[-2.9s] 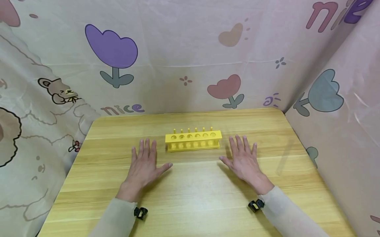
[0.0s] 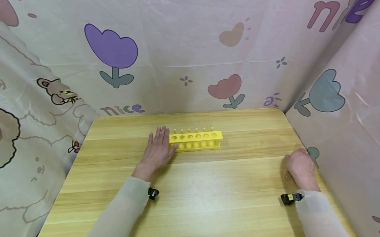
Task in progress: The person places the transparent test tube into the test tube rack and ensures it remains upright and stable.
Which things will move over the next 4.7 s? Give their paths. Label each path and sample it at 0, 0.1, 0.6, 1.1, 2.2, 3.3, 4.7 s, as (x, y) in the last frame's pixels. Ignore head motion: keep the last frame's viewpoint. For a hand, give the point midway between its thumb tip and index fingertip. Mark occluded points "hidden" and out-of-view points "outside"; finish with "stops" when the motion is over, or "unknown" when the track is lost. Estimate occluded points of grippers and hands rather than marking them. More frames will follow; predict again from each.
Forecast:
transparent test tube: (290, 162) (289, 162) (285, 159) (283, 155) (264, 136) (236, 117) (190, 122)
right hand: (297, 157) (297, 158) (286, 164) (283, 159) (260, 138) (232, 123) (187, 130)

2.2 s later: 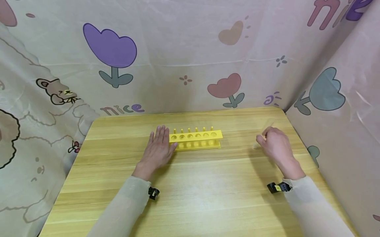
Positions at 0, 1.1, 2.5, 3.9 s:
transparent test tube: (264, 135) (236, 116) (190, 122) (190, 129)
right hand: (260, 137) (232, 123) (186, 129) (186, 136)

